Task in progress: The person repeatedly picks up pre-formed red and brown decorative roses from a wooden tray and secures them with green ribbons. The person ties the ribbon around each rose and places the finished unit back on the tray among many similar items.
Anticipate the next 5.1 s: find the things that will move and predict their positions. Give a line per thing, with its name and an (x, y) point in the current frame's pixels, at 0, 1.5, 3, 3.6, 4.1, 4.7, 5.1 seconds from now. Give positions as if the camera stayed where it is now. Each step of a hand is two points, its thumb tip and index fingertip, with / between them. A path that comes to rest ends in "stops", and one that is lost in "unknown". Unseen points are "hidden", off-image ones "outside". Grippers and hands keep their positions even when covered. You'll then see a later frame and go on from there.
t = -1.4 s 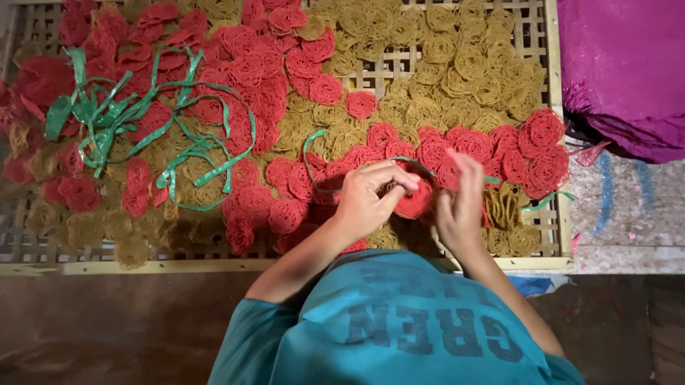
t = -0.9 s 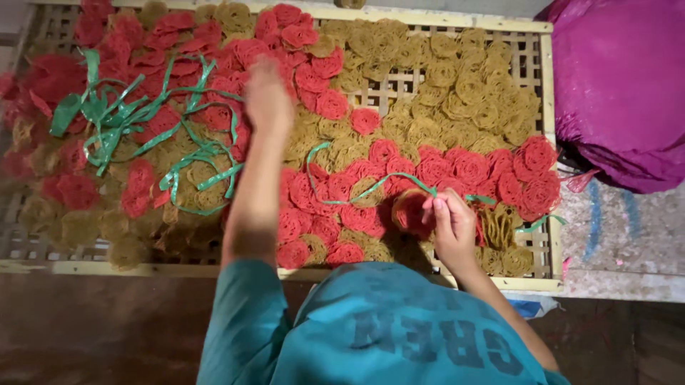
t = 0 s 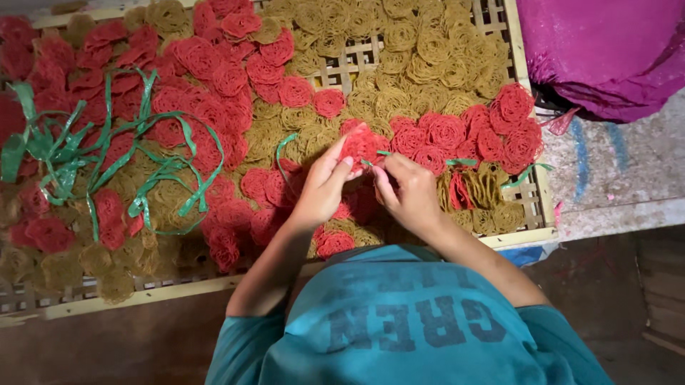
green ribbon strung with red and brown roses: (454, 190) (451, 189) (446, 190) (443, 187) (475, 176) (449, 180) (457, 178)
red rose: (362, 148) (375, 163) hidden (383, 185) (433, 166) hidden hidden
left hand: (350, 159)/(359, 129) (359, 173)/(374, 150) (370, 194)/(371, 173) (379, 164)/(393, 175) (430, 121)/(445, 151) (406, 207)/(391, 175) (417, 191)/(423, 156)
right hand: (375, 169)/(382, 173) (376, 173)/(383, 175) (348, 203)/(342, 199) (515, 187)/(513, 180) (525, 173)/(525, 186) (519, 175)/(520, 179) (519, 179)/(520, 185)

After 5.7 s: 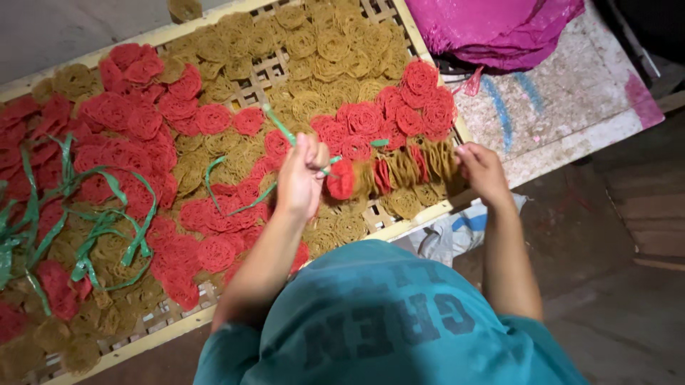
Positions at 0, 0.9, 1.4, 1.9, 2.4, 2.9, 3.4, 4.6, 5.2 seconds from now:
green ribbon strung with red and brown roses: (391, 171) (390, 174) (398, 181) (401, 184) (396, 186) (387, 187) (389, 185) (402, 182) (390, 180)
red rose: (339, 180) (341, 205) hidden hidden hidden hidden hidden hidden hidden
brown rose: hidden hidden hidden hidden (269, 163) (295, 178) (306, 184) (345, 216) (338, 209)
left hand: (302, 133)/(311, 163) (304, 190)/(310, 211) (337, 208)/(343, 210) (237, 178)/(238, 156) (252, 170)/(255, 164) (283, 189)/(277, 177) (295, 203)/(297, 183) (312, 125)/(303, 109) (274, 155)/(276, 146)
right hand: (461, 149)/(459, 161) (458, 148)/(461, 151) (336, 210)/(327, 197) (357, 172)/(349, 175) (329, 186)/(327, 186) (306, 193)/(312, 190) (311, 193)/(317, 187) (351, 182)/(339, 185) (320, 170)/(322, 173)

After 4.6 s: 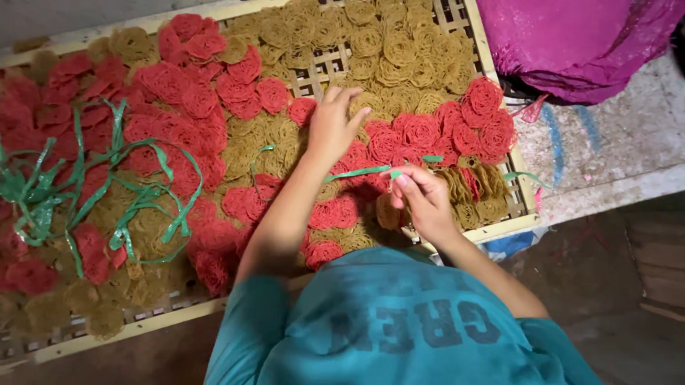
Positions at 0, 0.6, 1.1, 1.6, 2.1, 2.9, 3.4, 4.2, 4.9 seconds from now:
green ribbon strung with red and brown roses: (454, 188) (444, 185) (438, 188) (442, 185) (442, 184) (450, 192) (440, 188) stops
brown rose: hidden (345, 132) (349, 158) (366, 170) (366, 191) (380, 204) (378, 206) (378, 206) hidden
brown rose: hidden hidden hidden hidden hidden (372, 108) (358, 140) (358, 153) (371, 183)
left hand: (368, 114)/(362, 97) (325, 138)/(328, 129) (337, 170)/(337, 156) (354, 185)/(356, 169) (362, 183)/(356, 178) (367, 112)/(364, 109) (352, 151)/(349, 132) (354, 163)/(347, 148) (354, 186)/(362, 182)
right hand: (401, 179)/(387, 180) (374, 161)/(375, 165) (366, 164)/(367, 178) (371, 167)/(364, 179) (377, 185)/(370, 171) (403, 161)/(396, 170) (375, 158)/(372, 170) (378, 164)/(377, 178) (374, 183)/(366, 178)

